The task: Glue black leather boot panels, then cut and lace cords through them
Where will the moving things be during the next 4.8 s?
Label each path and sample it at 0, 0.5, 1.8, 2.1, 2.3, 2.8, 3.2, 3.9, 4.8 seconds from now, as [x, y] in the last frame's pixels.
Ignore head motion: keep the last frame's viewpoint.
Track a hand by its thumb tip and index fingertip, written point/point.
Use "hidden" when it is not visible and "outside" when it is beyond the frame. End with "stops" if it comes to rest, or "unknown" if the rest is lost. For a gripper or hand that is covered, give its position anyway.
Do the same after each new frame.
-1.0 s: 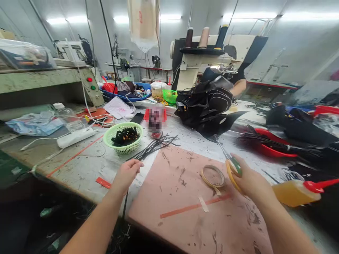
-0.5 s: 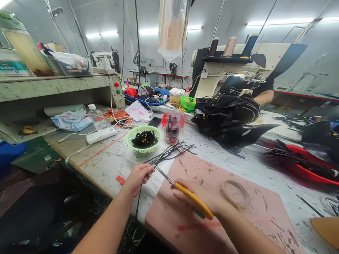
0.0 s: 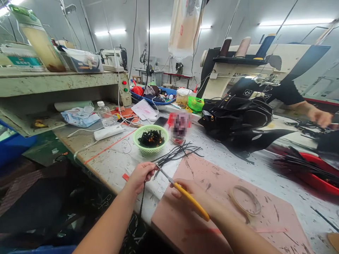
scissors with yellow and green handles: [181, 190] [183, 191] [316, 220] [316, 226] [310, 227] [311, 227] [306, 174] [292, 203] [292, 203]
roll of masking tape: [245, 201] [245, 201] [245, 201] [245, 201] [245, 201] [245, 201] [245, 201] [240, 198] [258, 232]
long black cord: [144, 187] [144, 188] [213, 217] [222, 222] [230, 226] [232, 226] [214, 180] [212, 181] [223, 198]
right hand: [170, 193]/[174, 195] [171, 192]/[173, 186] [296, 220]/[290, 202] [296, 224]/[292, 209] [293, 225]/[293, 212] [296, 227]/[294, 214] [288, 177]/[296, 167] [242, 212]/[245, 212] [249, 223]/[237, 208]

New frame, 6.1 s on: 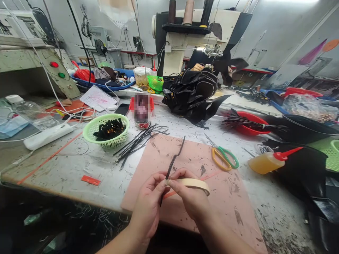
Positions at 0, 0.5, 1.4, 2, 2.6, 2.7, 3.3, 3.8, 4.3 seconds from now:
scissors with yellow and green handles: [221, 155] [221, 155] [221, 155] [221, 155] [221, 155] [221, 155] [216, 153] [162, 187] [134, 184]
roll of masking tape: [194, 186] [194, 189] [196, 189] [196, 187] [207, 165] [203, 163] stops
long black cord: [170, 168] [170, 168] [176, 172] [179, 180] [177, 178] [180, 172] [125, 183] [108, 198] [99, 199]
left hand: [167, 179]/[166, 183] [165, 182]/[167, 183] [171, 185]/[165, 188] [172, 189]/[175, 192] [169, 190]/[164, 198] [167, 187]/[162, 196] [131, 162]/[130, 163] [116, 166]/[116, 169] [110, 170]/[112, 174]
right hand: [169, 181]/[175, 180] [168, 180]/[172, 180] [169, 183]/[171, 187] [172, 188]/[170, 191] [189, 165]/[183, 167] [192, 166]/[186, 163] [219, 158]/[220, 154] [160, 188]/[156, 175] [135, 191]/[134, 189]

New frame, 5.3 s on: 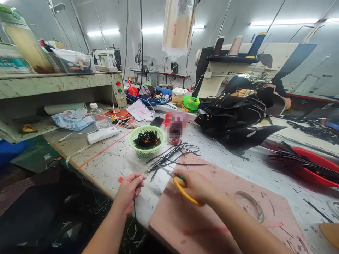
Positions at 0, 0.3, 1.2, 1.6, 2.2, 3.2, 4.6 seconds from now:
scissors with yellow and green handles: [180, 186] [188, 162] [226, 217] [313, 219] [302, 218] [299, 170] [287, 195]
roll of masking tape: [249, 207] [249, 207] [249, 207] [249, 207] [249, 207] [249, 207] [246, 233]
long black cord: [134, 203] [139, 211] [199, 215] [216, 221] [218, 220] [221, 183] [223, 204]
short black cord piece: [185, 164] [178, 154] hidden hidden hidden hidden hidden
left hand: [146, 176]/[145, 180] [162, 172]/[156, 176] [201, 219]/[197, 223] unknown
right hand: [178, 187]/[174, 179] [187, 163]/[182, 153] [209, 216]/[206, 192] [300, 218]/[299, 199] [293, 217]/[292, 202] [288, 179]/[291, 163] [226, 227]/[228, 230]

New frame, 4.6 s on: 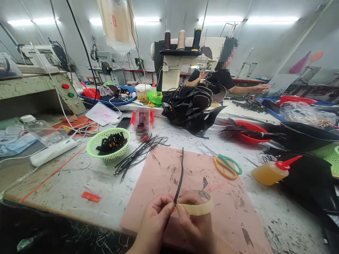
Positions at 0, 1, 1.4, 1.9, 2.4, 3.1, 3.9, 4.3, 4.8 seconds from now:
scissors with yellow and green handles: [224, 164] [224, 164] [224, 164] [224, 164] [224, 164] [224, 164] [224, 164] [224, 164] [217, 158]
roll of masking tape: [196, 205] [199, 203] [198, 201] [196, 201] [196, 195] [198, 200] [212, 172] [208, 174] [208, 174]
long black cord: [179, 187] [170, 187] [172, 187] [173, 185] [181, 189] [178, 184] [161, 197] [172, 204] [160, 181]
left hand: [175, 203]/[172, 208] [167, 195]/[167, 201] [169, 196]/[170, 201] [171, 195]/[169, 199] [175, 199]/[171, 203] [175, 204]/[172, 210] [170, 206]/[165, 211] [180, 212]/[172, 220] [159, 194]/[155, 201]
right hand: [180, 206]/[180, 208] [170, 198]/[174, 199] [171, 197]/[175, 198] [171, 195]/[170, 194] [173, 198]/[178, 201] [172, 199]/[178, 206] [202, 179]/[203, 181] [179, 189]/[180, 193] [213, 157]/[210, 155]

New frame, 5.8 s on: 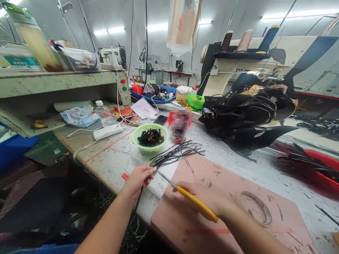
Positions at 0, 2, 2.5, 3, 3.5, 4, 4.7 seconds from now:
scissors with yellow and green handles: [185, 193] [328, 240] [315, 222] [309, 224] [312, 229] [285, 188] [307, 203]
long black cord: [141, 192] [227, 230] [215, 216] [229, 222] [236, 229] [209, 180] [233, 206]
right hand: [173, 196]/[181, 203] [321, 239]/[311, 213] [307, 223]/[300, 200] [302, 223]/[296, 204] [300, 228]/[299, 212] [283, 187]/[286, 176] [251, 213]/[250, 212]

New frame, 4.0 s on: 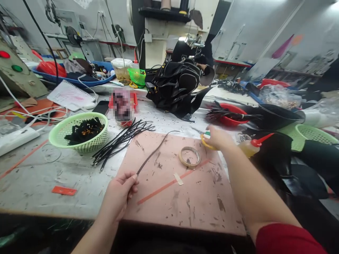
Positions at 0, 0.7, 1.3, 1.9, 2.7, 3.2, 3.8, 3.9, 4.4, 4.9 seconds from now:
scissors with yellow and green handles: [207, 139] [205, 147] stops
roll of masking tape: [190, 157] [177, 170] [180, 172] [179, 176] [181, 187] [178, 188] [178, 185] [179, 185] [180, 183] [181, 189]
long black cord: [148, 159] [163, 173] [156, 173] [160, 176] [154, 174] [155, 173] [156, 175] [157, 176] [156, 175] [160, 175]
left hand: [139, 174]/[135, 177] [157, 183]/[156, 190] [151, 184]/[150, 187] [156, 185]/[154, 190] [152, 182]/[150, 187] [152, 182]/[151, 188] [153, 186]/[147, 189] [153, 187]/[147, 191] [153, 188]/[151, 195] [155, 190]/[154, 198]
right hand: [205, 139]/[206, 130] [175, 171]/[176, 171] [175, 167]/[173, 171] [165, 177]/[164, 175] [155, 183]/[161, 185] [153, 181]/[160, 185] [152, 185]/[150, 186] [152, 187]/[152, 189] [153, 187]/[156, 190] [152, 187]/[153, 191]

